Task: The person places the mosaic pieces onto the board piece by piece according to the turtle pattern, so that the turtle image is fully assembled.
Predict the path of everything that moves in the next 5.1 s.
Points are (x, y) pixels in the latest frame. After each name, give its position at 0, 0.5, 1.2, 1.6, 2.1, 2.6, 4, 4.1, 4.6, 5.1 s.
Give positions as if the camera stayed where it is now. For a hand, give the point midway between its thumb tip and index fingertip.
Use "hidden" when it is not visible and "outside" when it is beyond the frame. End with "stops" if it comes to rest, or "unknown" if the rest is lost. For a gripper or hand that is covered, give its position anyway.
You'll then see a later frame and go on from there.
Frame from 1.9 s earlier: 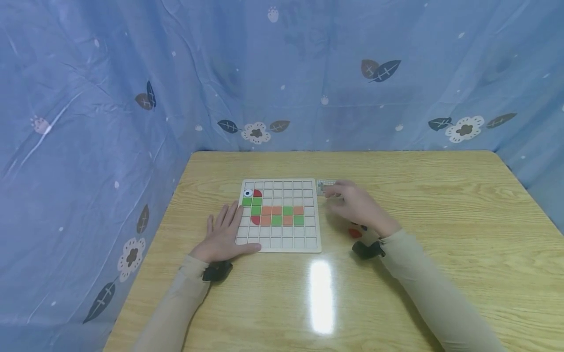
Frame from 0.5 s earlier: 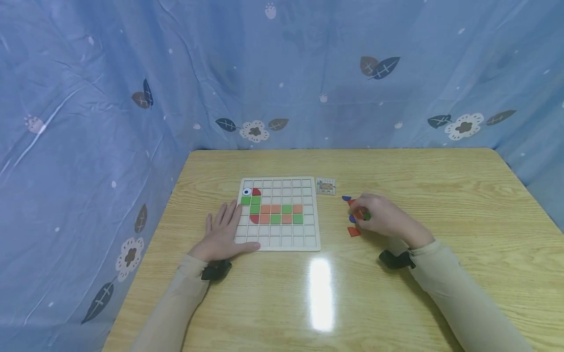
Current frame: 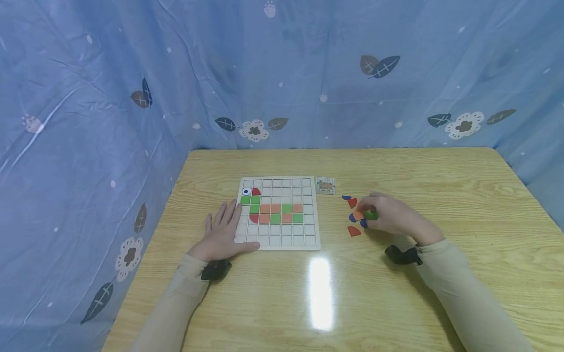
green square tile: (371, 214) (370, 216) (369, 213) (352, 210) (316, 203) (290, 199) (278, 199) stops
right hand: (364, 221) (367, 223) (363, 221) (348, 216) (313, 209) (288, 203) (275, 203) (275, 204) (275, 203) (283, 199)

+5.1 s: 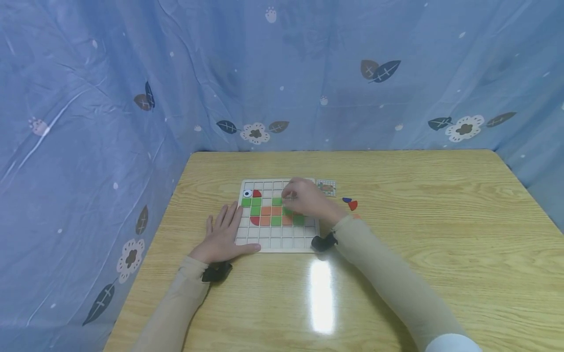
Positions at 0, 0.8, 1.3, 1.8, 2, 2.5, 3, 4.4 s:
right hand: (284, 201) (318, 202) (340, 204) (353, 217) (355, 223) (354, 226) (352, 225) (351, 220)

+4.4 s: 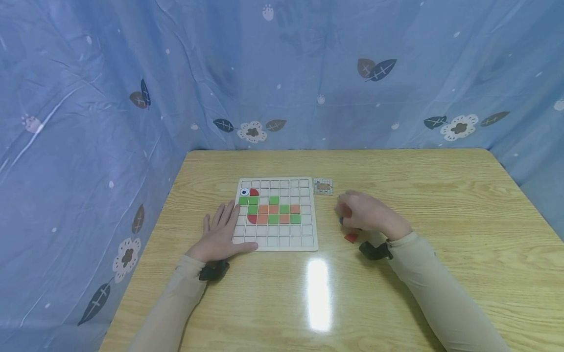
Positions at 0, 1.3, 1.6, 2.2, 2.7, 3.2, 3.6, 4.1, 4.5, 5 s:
orange square tile: (346, 212) (293, 197) (287, 196) (284, 197) stops
right hand: (348, 218) (290, 206) (285, 204) (283, 203) (284, 203) (295, 201) (310, 200) (330, 199) (344, 202) (349, 205)

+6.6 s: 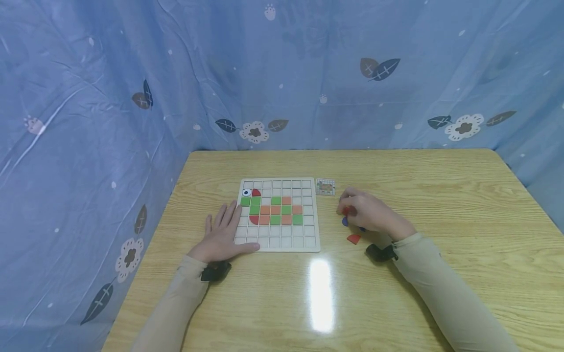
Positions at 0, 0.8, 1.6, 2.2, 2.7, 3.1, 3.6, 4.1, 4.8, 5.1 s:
red quarter-circle tile: (349, 210) (348, 209) (318, 202) (283, 199) (268, 198) stops
right hand: (346, 218) (345, 217) (314, 209) (279, 205) (264, 203) (264, 204) (266, 206) (265, 205) (283, 202) (296, 204)

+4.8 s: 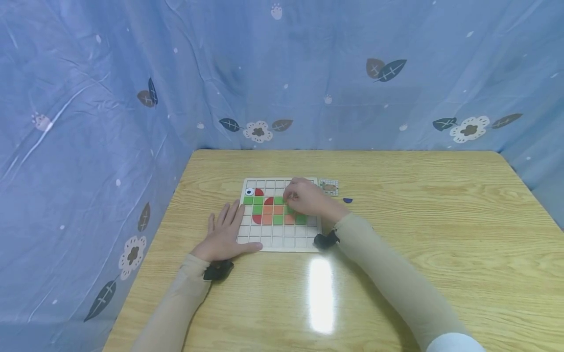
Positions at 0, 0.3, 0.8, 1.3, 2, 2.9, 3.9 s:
right hand: (287, 202) (299, 204) (326, 206) (339, 217) (351, 235) (353, 246) (354, 247)

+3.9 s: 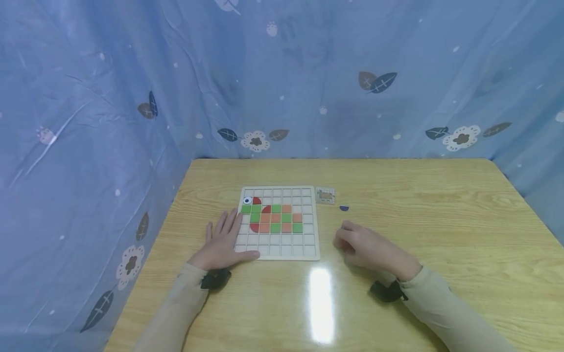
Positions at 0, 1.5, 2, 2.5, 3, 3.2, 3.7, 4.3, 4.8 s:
red quarter-circle tile: (346, 246) (323, 224) (308, 209) (297, 207) stops
right hand: (350, 253) (321, 232) (305, 217) (296, 216) (295, 213) (296, 212) (298, 215) (317, 215) (337, 209)

